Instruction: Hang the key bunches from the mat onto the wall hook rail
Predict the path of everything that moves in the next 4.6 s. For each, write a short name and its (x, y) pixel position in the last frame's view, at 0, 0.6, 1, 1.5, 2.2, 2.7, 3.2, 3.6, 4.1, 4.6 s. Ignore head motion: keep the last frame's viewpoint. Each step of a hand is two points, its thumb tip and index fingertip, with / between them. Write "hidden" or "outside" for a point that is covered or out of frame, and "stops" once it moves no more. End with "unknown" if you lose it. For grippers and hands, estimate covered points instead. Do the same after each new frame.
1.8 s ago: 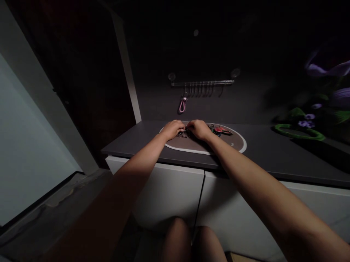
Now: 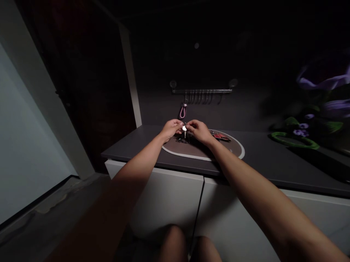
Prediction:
small bunch with shiny silver key: (184, 130) (187, 129) (192, 113) (189, 103) (189, 106) stops
left hand: (184, 123)/(183, 125) (184, 125)/(184, 127) (180, 126)/(181, 129) (178, 124)/(180, 127) (177, 125)/(180, 128) (177, 126)/(180, 129) (178, 127)/(181, 128) (181, 133)/(183, 133) (181, 137)/(183, 137) (181, 132)/(182, 135)
right hand: (187, 126)/(186, 127) (190, 123)/(191, 125) (194, 108)/(196, 110) (192, 98)/(192, 100) (191, 102)/(191, 103) (190, 105)/(193, 103) (188, 114)/(188, 111) (188, 131)/(186, 130) (188, 133)/(185, 133) (187, 134)/(184, 133)

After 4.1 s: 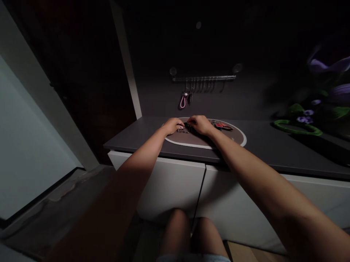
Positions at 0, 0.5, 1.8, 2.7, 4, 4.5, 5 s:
small dark key bunch: (186, 126) (184, 126) (188, 119) (193, 114) hidden (193, 93) (193, 96)
left hand: (182, 127)/(185, 127) (183, 122)/(184, 125) (187, 117)/(188, 117) (183, 119)/(186, 121) (182, 118)/(184, 119) stops
right hand: (190, 123)/(186, 123) (189, 124)/(186, 123) (190, 116)/(189, 117) (196, 110)/(196, 114) unknown

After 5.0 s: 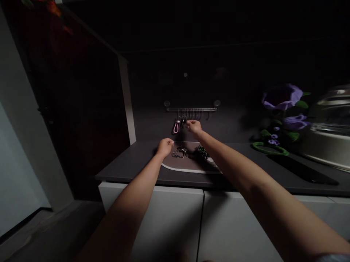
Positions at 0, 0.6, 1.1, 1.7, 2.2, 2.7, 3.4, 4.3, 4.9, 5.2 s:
small bunch of metal keys: (177, 155) (177, 155) (175, 155) (177, 151) (178, 150) (179, 151) (182, 146) (188, 124) stops
left hand: (173, 143)/(174, 144) (179, 147)/(175, 151) (176, 153)/(174, 154) (176, 148)/(175, 148) (177, 145)/(176, 144) (178, 144)/(177, 144) (180, 142)/(179, 144) (178, 144)/(178, 146) stops

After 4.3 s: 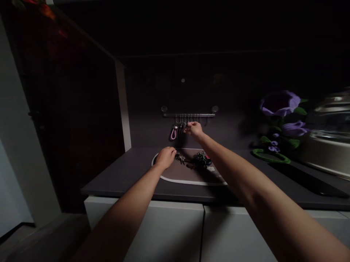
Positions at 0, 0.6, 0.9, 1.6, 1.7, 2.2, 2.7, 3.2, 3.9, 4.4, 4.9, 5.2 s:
black-headed key bunch: hidden hidden hidden hidden hidden (181, 159) (178, 157) (178, 157) (175, 147) (177, 148) stops
left hand: (175, 151)/(176, 154) (175, 151)/(175, 154) (175, 151)/(175, 154) (174, 152)/(175, 153) (174, 152)/(175, 154) (176, 158)/(176, 155) (174, 158)/(175, 160) (171, 156)/(172, 158) (168, 149)/(172, 148) (174, 147)/(176, 146) (175, 147)/(178, 145) (171, 147)/(175, 145)
right hand: (187, 125)/(188, 124) (186, 123)/(186, 123) (188, 125)/(187, 125) (186, 124)/(187, 124) (186, 125)/(187, 125) (182, 149)/(181, 147) (182, 151)/(181, 151) (182, 151)/(180, 151) (180, 150)/(178, 148) (179, 149)/(178, 146) (181, 147)/(181, 145) (181, 146)/(179, 144)

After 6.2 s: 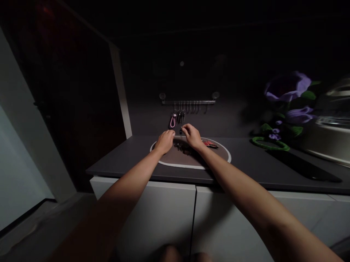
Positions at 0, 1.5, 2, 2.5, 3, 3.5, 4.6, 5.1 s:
black-headed key bunch: (181, 132) (188, 115) stops
left hand: (173, 134)/(175, 135) (175, 136)/(176, 139) (174, 136)/(176, 139) (174, 138)/(177, 139) (176, 142)/(178, 142) (176, 144)/(178, 144) (172, 134)/(173, 135) (172, 130)/(173, 132)
right hand: (183, 128)/(182, 130) (190, 108)/(188, 110) (189, 111)/(188, 113) (188, 118)/(187, 116) (184, 133)/(182, 131) (183, 142)/(181, 141) (182, 138)/(180, 138) (180, 134)/(178, 133)

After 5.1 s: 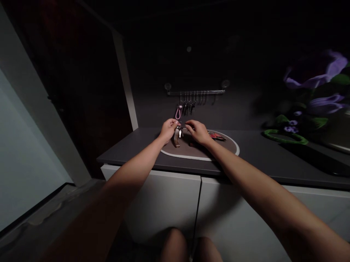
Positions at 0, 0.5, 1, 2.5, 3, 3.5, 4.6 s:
key bunch with brown leather strap: (178, 135) (179, 137) (181, 136) (195, 110) (195, 112) stops
left hand: (178, 122)/(179, 123) (180, 122)/(180, 123) (184, 123)/(184, 124) (188, 126)/(188, 128) (187, 126)/(188, 129) (187, 125)/(189, 126) (196, 138)/(197, 140)
right hand: (186, 126)/(184, 125) (185, 127)/(184, 127) (187, 124)/(188, 125) (198, 97)/(198, 101) unknown

